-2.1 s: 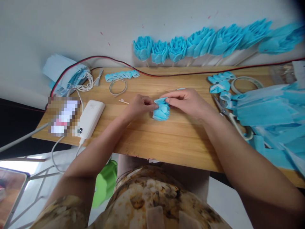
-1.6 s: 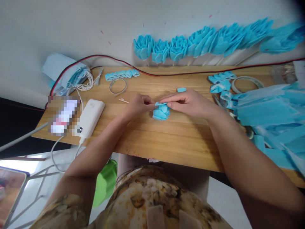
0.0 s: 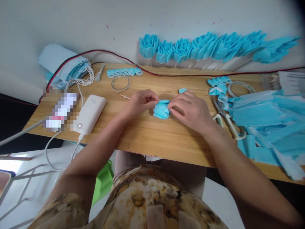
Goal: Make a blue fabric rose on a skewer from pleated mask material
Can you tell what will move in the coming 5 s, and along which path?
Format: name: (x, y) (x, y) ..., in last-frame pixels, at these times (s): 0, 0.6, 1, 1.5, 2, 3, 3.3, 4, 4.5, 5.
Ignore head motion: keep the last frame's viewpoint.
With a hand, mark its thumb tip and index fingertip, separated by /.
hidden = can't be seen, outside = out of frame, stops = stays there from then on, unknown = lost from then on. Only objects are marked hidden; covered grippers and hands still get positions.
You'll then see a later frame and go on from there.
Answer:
blue fabric rose on a wooden skewer: (162, 109) (164, 108) (167, 108) (168, 111) (165, 111) (165, 115) (165, 116) (167, 115) (166, 116) (165, 112)
left hand: (158, 102)/(157, 103) (159, 104)/(160, 105) (158, 103)/(159, 99) (164, 107)/(165, 102) (163, 102)/(160, 104) (163, 105)/(161, 108) (163, 105)/(162, 110) (161, 106)/(166, 106) (161, 104)/(161, 108) (159, 103)/(158, 107)
right hand: (170, 106)/(168, 111) (172, 103)/(166, 100) (173, 103)/(166, 104) (175, 103)/(168, 104) (174, 106)/(167, 97) (175, 109)/(165, 107) (173, 109)/(166, 109) (173, 107)/(169, 109) (173, 108)/(167, 110) (178, 102)/(170, 97)

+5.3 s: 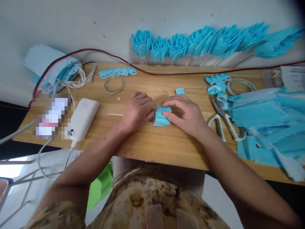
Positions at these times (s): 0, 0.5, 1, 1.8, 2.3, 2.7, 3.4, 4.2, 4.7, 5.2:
blue fabric rose on a wooden skewer: (162, 116) (164, 114) (165, 110) (163, 109) (165, 107) (160, 91) (181, 84) (178, 91) (164, 81) (165, 82)
left hand: (157, 107)/(154, 112) (156, 105)/(159, 107) (161, 111)/(157, 114) (161, 110)/(156, 114) (151, 105)/(151, 108) (154, 98)/(148, 105) (163, 81)/(161, 82) (159, 90)/(157, 85) (152, 85)/(154, 90) (153, 88)/(156, 90)
right hand: (162, 112)/(161, 109) (166, 105)/(166, 110) (166, 105)/(167, 100) (167, 108)/(167, 111) (180, 96)/(181, 82) (173, 111)/(180, 72) (167, 102)/(181, 67) (167, 105)/(173, 75) (173, 94)/(186, 68) (175, 94)/(177, 89)

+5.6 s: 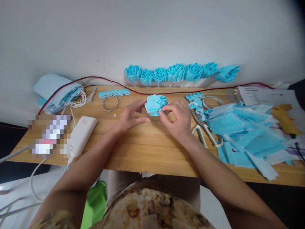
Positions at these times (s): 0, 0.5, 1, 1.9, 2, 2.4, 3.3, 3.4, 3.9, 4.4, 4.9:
blue fabric rose on a wooden skewer: (156, 105) (153, 106) (152, 100) (172, 105) (172, 104) (169, 100) (159, 109) (158, 110) (157, 119) (158, 119) (152, 108)
left hand: (151, 121)/(150, 101) (151, 111)/(145, 116) (144, 104)/(146, 107) (149, 113)/(148, 112) (148, 112)/(147, 113) (146, 108)/(144, 109) (143, 107)/(145, 109) (143, 107)/(145, 109) (147, 110)/(147, 114) (148, 111)/(148, 114) (141, 104)/(142, 110)
right hand: (160, 110)/(161, 112) (160, 111)/(160, 115) (167, 106)/(178, 87) (165, 106)/(169, 95) (168, 105)/(169, 94) (169, 113)/(175, 83) (152, 130)/(170, 86) (151, 131)/(170, 88) (148, 136)/(160, 98) (149, 129)/(154, 114) (162, 136)/(164, 93)

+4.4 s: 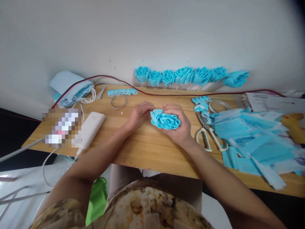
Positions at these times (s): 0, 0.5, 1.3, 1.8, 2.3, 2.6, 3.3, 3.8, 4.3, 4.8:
blue fabric rose on a wooden skewer: (165, 119) (159, 108) (164, 113) stops
left hand: (155, 110)/(155, 113) (149, 104)/(149, 110) (152, 109)/(154, 110) (148, 107)/(149, 110) stops
right hand: (156, 127)/(162, 113) (170, 134)/(173, 94) (158, 125)/(167, 97) (186, 110)/(175, 95) (178, 106)/(175, 106) (176, 107)/(173, 107) (184, 105)/(177, 111) (182, 106)/(175, 106) (178, 107)/(173, 106) (175, 108)/(172, 107)

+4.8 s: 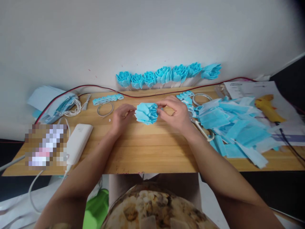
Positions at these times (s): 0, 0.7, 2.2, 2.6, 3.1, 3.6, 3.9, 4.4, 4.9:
blue fabric rose on a wooden skewer: (146, 113) (147, 110) (152, 110) (156, 113) (165, 104) (163, 101) (161, 104) (153, 119) (154, 116)
left hand: (134, 111)/(137, 112) (134, 110)/(135, 113) (137, 110)/(139, 114) (140, 113)/(143, 114) (141, 113)/(140, 114) (139, 112)/(139, 114) (141, 114)/(141, 116) (140, 112)/(141, 114) (139, 113)/(140, 114)
right hand: (156, 108)/(153, 107) (157, 109)/(152, 103) (146, 133)/(159, 86) (147, 125)/(154, 96) (160, 103)/(164, 98) (162, 113)/(166, 83) (159, 116)/(165, 84) (145, 127)/(146, 115) (145, 129)/(148, 104)

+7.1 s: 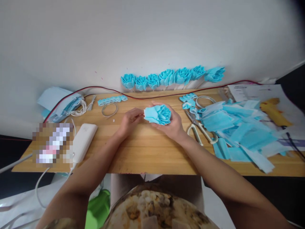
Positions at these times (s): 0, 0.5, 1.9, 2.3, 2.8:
blue fabric rose on a wooden skewer: (158, 114) (156, 112) (154, 110) (157, 111) (154, 110)
right hand: (148, 126)/(153, 103) (149, 129)/(155, 98) (150, 128)/(161, 90) (151, 123)/(155, 101) (150, 127)/(156, 95)

